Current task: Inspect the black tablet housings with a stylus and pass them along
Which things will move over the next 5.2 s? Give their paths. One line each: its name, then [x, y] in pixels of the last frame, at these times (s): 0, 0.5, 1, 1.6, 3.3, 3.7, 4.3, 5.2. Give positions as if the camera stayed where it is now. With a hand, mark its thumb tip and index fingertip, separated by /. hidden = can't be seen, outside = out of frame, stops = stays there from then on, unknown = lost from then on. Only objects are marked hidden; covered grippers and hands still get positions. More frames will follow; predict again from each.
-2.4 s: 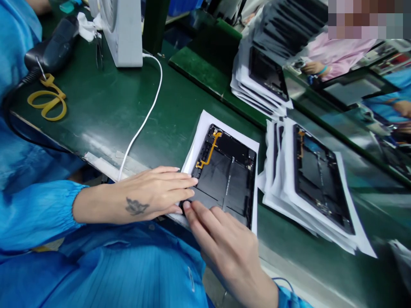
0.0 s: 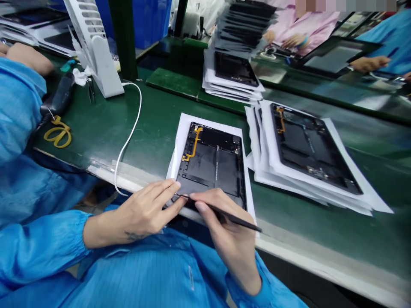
black stylus: [223, 213] [213, 211] [246, 229] [234, 257] hidden hidden [306, 175] [381, 185]
black tablet housing on white sheet: [212, 169] [212, 169] [212, 169] [212, 169] [241, 60] [245, 61] [239, 65] [239, 65]
black tablet housing on white sheet: [312, 148] [312, 148] [312, 148] [312, 148] [312, 148] [312, 148] [312, 148] [323, 134]
left hand: [172, 205]/[183, 197] [169, 204]/[180, 199] [173, 198]/[178, 196] [186, 205]/[195, 199] [252, 32]/[242, 33] [255, 58]/[254, 47] [277, 163]/[270, 165] [355, 125]/[327, 134]
right hand: [199, 202]/[191, 203] [192, 197]/[184, 201] [216, 210]/[210, 213] [211, 225]/[202, 221] unknown

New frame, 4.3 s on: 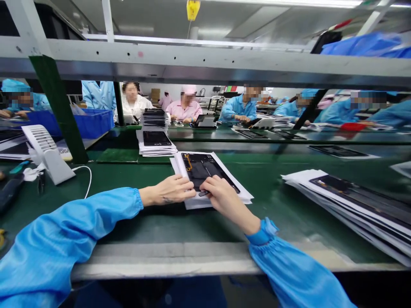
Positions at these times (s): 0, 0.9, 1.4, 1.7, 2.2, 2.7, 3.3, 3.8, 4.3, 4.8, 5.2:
black stylus: [205, 193] [221, 187] [206, 288] [149, 285] [144, 283] [132, 274] [136, 266] [130, 281] [125, 286] [138, 260] [144, 245]
black tablet housing on white sheet: [205, 170] [205, 167] [156, 212] [156, 215] stops
left hand: [188, 192]/[188, 194] [203, 161]/[201, 167] [138, 214]/[139, 209] [123, 222]/[131, 219] [126, 238]/[125, 248] [120, 252]/[127, 252] [122, 247]/[127, 247] [117, 251]/[121, 252] [106, 255]/[117, 245] [112, 264]/[119, 252] [124, 267]/[132, 227]
right hand: [210, 191]/[201, 194] [212, 181]/[211, 186] [187, 274]/[173, 265] [140, 269]/[128, 264] [141, 267]/[127, 259] [140, 250]/[127, 256] [143, 247]/[132, 262] [137, 255]/[123, 252] [127, 262]/[123, 250] [122, 279]/[129, 233] [143, 252]/[123, 243]

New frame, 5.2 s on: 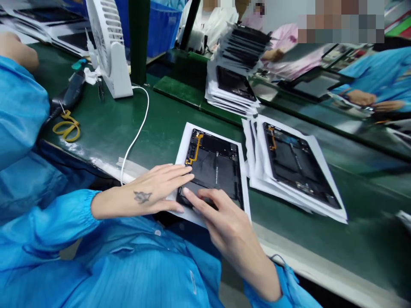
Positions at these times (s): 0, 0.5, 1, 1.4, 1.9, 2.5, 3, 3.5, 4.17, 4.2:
black stylus: [209, 203] hidden hidden hidden hidden [247, 250] [223, 253] [225, 213] [249, 227] [251, 229]
left hand: [181, 207]/[195, 178] [184, 205]/[194, 174] [185, 203]/[193, 175] [185, 203]/[192, 177] [180, 202]/[193, 174] [169, 201]/[184, 198] [171, 202]/[187, 199] [181, 210]/[193, 202] [174, 203]/[186, 201] [175, 203]/[187, 201]
right hand: [203, 206]/[184, 189] [200, 204]/[182, 192] [199, 204]/[181, 195] [187, 201]/[185, 206] [196, 204]/[186, 201] [227, 233]/[209, 219] [208, 224]/[202, 212] [205, 202]/[197, 204] [218, 212]/[213, 217] [219, 214]/[214, 218]

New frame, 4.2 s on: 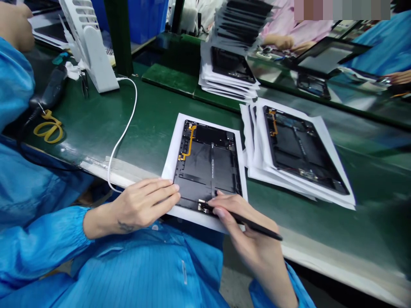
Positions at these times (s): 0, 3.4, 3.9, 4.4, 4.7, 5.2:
black stylus: [244, 222] [199, 190] hidden hidden hidden hidden
right hand: [212, 207]/[205, 212] [215, 180]/[200, 177] [208, 184]/[204, 183] [322, 167]/[317, 162] [274, 165]/[277, 157] [267, 161]/[271, 154]

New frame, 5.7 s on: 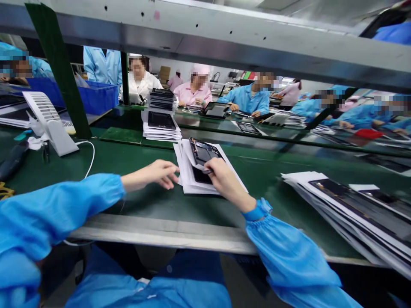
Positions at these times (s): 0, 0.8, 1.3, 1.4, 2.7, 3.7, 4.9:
black stylus: hidden [191, 243] [163, 249] [158, 255] [151, 236] [145, 247] hidden
black tablet housing on white sheet: [207, 154] [165, 193] stops
left hand: [185, 168]/[183, 174] [149, 191]/[151, 182] [134, 225]/[137, 224] [136, 223]/[137, 225] [137, 216]/[141, 215] [121, 225]/[133, 216] [135, 226]/[143, 203]
right hand: [209, 172]/[204, 174] [182, 235]/[159, 233] [144, 242]/[139, 230] [142, 243]/[137, 229] [145, 217]/[142, 227] [146, 225]/[136, 221] [152, 221]/[136, 214]

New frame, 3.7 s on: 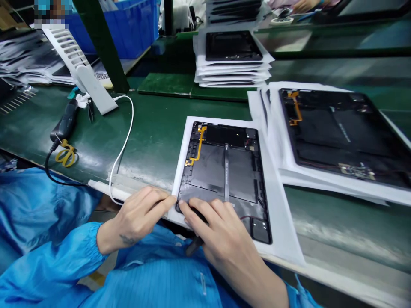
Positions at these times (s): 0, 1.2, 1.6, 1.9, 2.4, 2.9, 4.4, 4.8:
black stylus: [194, 246] hidden hidden hidden hidden hidden [221, 220] [216, 222]
left hand: [163, 206]/[177, 199] [181, 212]/[191, 185] [182, 211]/[190, 186] [181, 210]/[191, 187] [183, 210]/[190, 187] [176, 208]/[185, 183] [181, 218]/[192, 204] [179, 217]/[189, 205]
right hand: [196, 217]/[181, 205] [204, 211]/[182, 199] [200, 209]/[183, 202] [194, 209]/[183, 205] [181, 209]/[185, 213] [189, 212]/[181, 204] [202, 211]/[191, 211] [194, 208]/[185, 212]

